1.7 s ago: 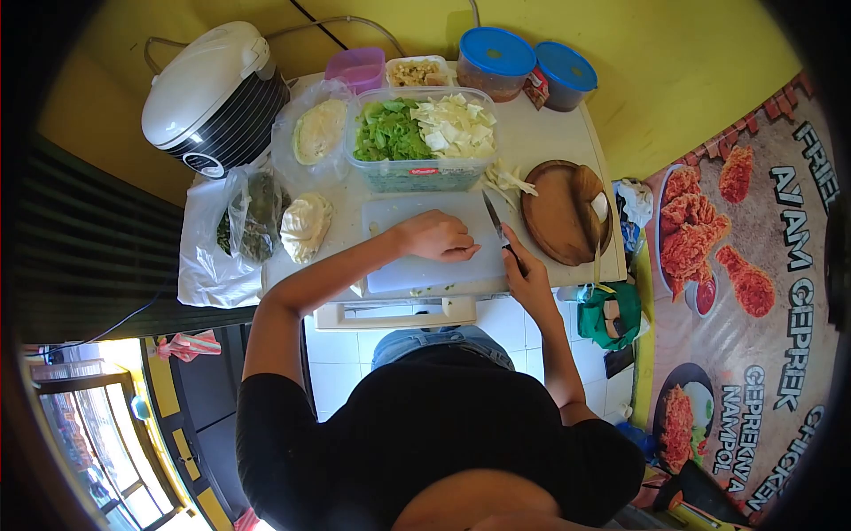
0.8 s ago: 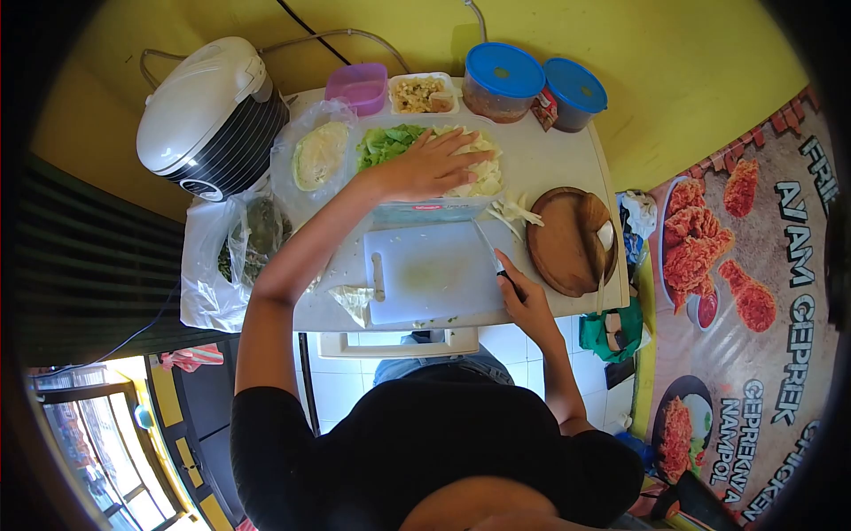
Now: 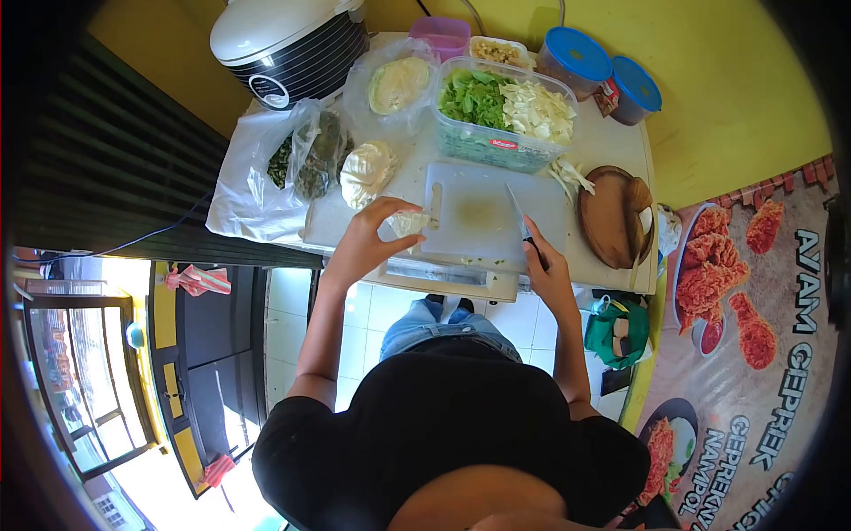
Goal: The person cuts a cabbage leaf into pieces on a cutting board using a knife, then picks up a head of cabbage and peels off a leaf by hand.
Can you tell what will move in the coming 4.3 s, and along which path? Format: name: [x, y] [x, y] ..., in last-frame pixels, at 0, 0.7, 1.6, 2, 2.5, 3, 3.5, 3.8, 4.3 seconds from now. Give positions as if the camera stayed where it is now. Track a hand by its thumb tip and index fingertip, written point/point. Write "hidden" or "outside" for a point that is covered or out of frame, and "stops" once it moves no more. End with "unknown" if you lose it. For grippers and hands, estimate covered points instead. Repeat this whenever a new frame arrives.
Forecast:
black-handled kitchen knife: [524, 228] [532, 236] [495, 223] [494, 221] [489, 216] [495, 233] [518, 248] [534, 241] [522, 214]
flat pale cabbage leaf: [407, 223] [487, 201] [487, 205] [487, 204] [488, 204] [490, 209] [487, 207] [499, 201] [504, 194]
left hand: [417, 234]/[417, 211] [475, 231]/[486, 213] [471, 235]/[481, 221] [471, 237]/[480, 223] [473, 235]/[479, 224] [474, 235]/[478, 225] [471, 242]/[474, 233] [483, 234]/[488, 220] [489, 228]/[496, 213]
right hand: [525, 248]/[524, 220] [530, 257]/[532, 228] [501, 246]/[500, 212] [498, 244]/[498, 212] [492, 243]/[495, 210] [501, 279]/[504, 241] [521, 282]/[525, 248] [534, 264]/[539, 232] [524, 243]/[527, 211]

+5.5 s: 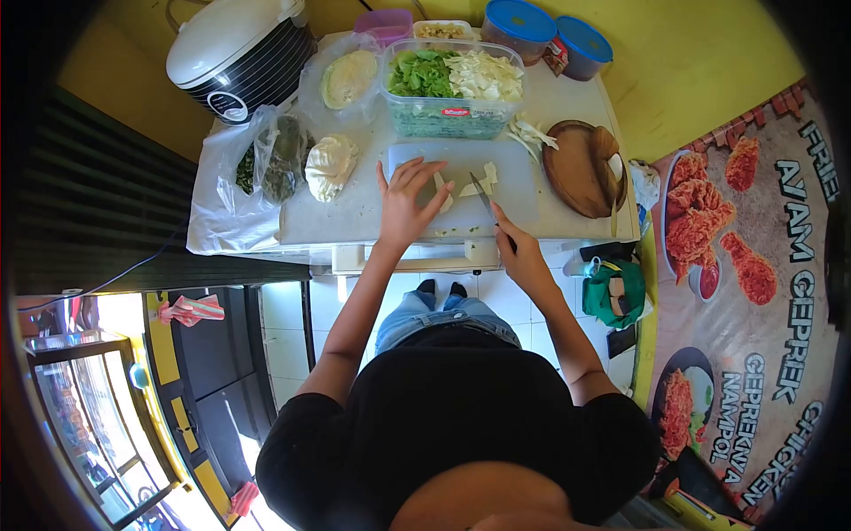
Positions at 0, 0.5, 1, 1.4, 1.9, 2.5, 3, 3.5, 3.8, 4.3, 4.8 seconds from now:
black-handled kitchen knife: [489, 208] [488, 208] [480, 205] [466, 205] [469, 217] [446, 212] [460, 221] [517, 195] [534, 191] [526, 184] [520, 182]
flat pale cabbage leaf: [471, 187] [472, 188] [444, 189] [446, 189] [443, 191] [442, 190] [443, 188] [478, 187] [480, 193] [449, 175] [447, 177]
left hand: [449, 190]/[444, 167] [463, 216]/[465, 197] [440, 205]/[437, 188] [423, 207]/[429, 188] [425, 212]/[427, 197] [417, 205]/[414, 179] [417, 207]/[415, 181] [483, 203]/[495, 170] [494, 209]/[486, 192] [491, 133]/[467, 150] [503, 44]/[497, 56]
right hand: [496, 234]/[491, 203] [493, 236]/[491, 205] [487, 229]/[482, 199] [477, 229]/[470, 197] [480, 242]/[474, 209] [460, 241]/[449, 206] [475, 251]/[467, 217] [518, 220]/[517, 190] [534, 213]/[534, 185] [527, 204]/[526, 178] [520, 202]/[519, 175]

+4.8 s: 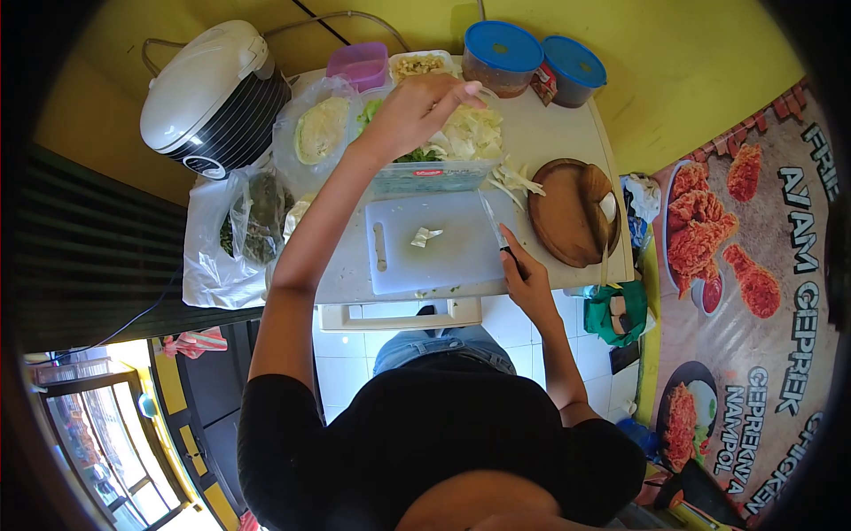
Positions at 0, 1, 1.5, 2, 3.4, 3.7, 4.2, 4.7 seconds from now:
black-handled kitchen knife: [501, 239] [494, 236] [490, 234] [479, 235] stops
small pale head of cabbage: [298, 216] [298, 216] [298, 216] [298, 216] [405, 261] [400, 255] [403, 238] [397, 235]
left hand: [473, 94]/[469, 105] [448, 180]/[439, 170] [470, 152]/[477, 127] [343, 264]/[324, 243] [400, 284]/[355, 233] [408, 294]/[399, 231] [413, 259]/[384, 208] [407, 255]/[383, 206]
right hand: [502, 259]/[501, 229] [496, 255]/[495, 225] [493, 256]/[491, 224] [477, 246]/[475, 222] [406, 291]/[427, 236] [401, 293]/[405, 243] [391, 258]/[384, 219] [399, 239]/[392, 203]

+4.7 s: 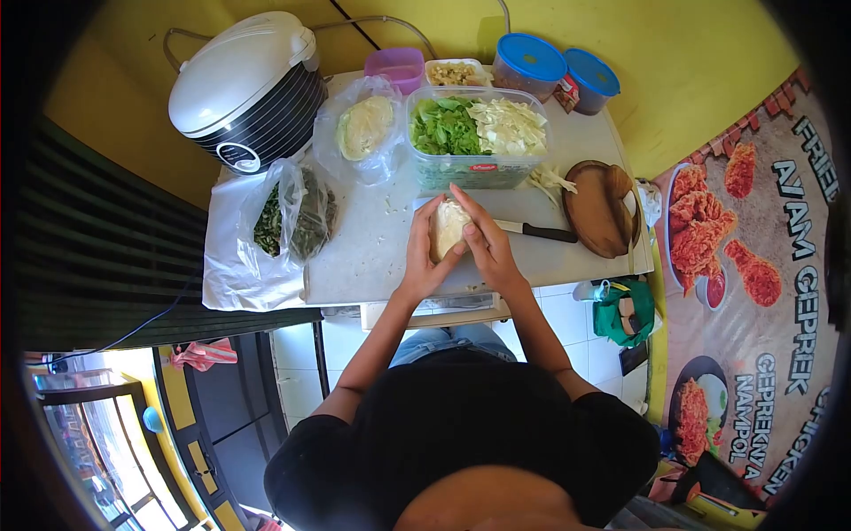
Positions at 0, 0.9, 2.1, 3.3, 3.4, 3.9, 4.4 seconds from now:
small pale head of cabbage: [449, 228] [456, 243] [451, 249] [442, 253] [443, 255] [445, 239] [439, 239]
left hand: [463, 246]/[439, 198] [459, 245]/[444, 208] [445, 246]/[435, 217] [446, 260]/[411, 218] [446, 265]/[413, 219] [446, 244]/[406, 207] [448, 245]/[416, 219]
right hand: [465, 226]/[455, 194] [469, 223]/[455, 213] [447, 284]/[459, 241] [456, 252]/[446, 224] [458, 259]/[446, 224] [470, 226]/[456, 229] [458, 274]/[459, 247]

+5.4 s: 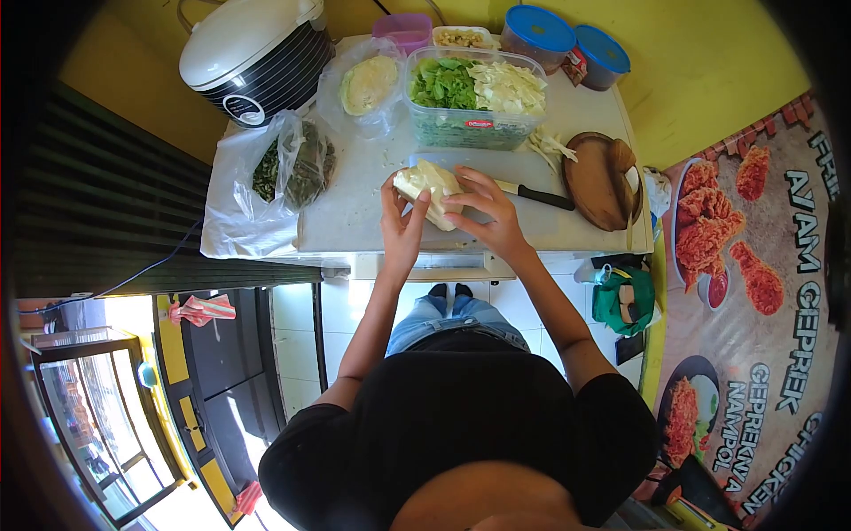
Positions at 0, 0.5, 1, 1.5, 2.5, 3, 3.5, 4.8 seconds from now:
small pale head of cabbage: [428, 192] [433, 192] [433, 197] [434, 198] [434, 213] [456, 217] [475, 219] [446, 204]
curled white cabbage leaf: hidden hidden hidden hidden hidden [490, 199] [508, 188] [504, 209]
left hand: [427, 194]/[401, 170] [440, 199]/[409, 171] [450, 215]/[411, 174] [455, 216]/[416, 174] [457, 234]/[418, 178] [478, 244]/[440, 183] [490, 252]/[471, 191] [477, 211]/[438, 164]
right hand: [446, 220]/[448, 203] [446, 223]/[464, 209] [459, 227]/[470, 214] [454, 217]/[448, 175] [459, 231]/[451, 187] [480, 206]/[461, 177] [514, 178]/[484, 182] [465, 199]/[458, 169]

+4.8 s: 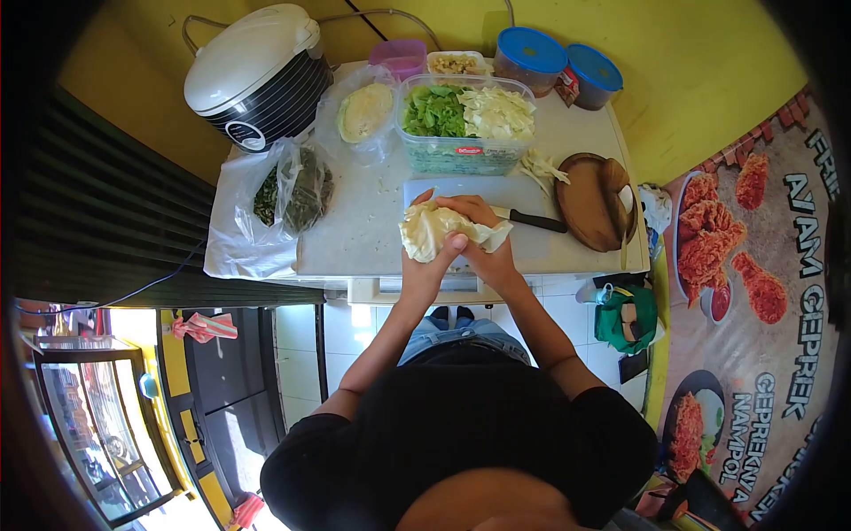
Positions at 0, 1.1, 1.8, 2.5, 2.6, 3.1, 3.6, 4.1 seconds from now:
small pale head of cabbage: [433, 231] [424, 217] [407, 224] [410, 245] [411, 244] [424, 254] [431, 258] [428, 248]
curled white cabbage leaf: [489, 235] [503, 176] [438, 197] stops
left hand: [463, 238]/[427, 192] [425, 209]/[418, 189] [354, 212]/[410, 202] [379, 224]/[419, 219] [379, 225]/[419, 219] [428, 251]/[433, 240] [432, 252]/[436, 238] [445, 261]/[433, 227]
right hand: [450, 227]/[444, 197] [491, 165]/[469, 165] [445, 244]/[457, 168] [441, 276]/[424, 215] [432, 279]/[422, 213] [440, 283]/[430, 227] [467, 282]/[434, 231] [463, 223]/[469, 192]

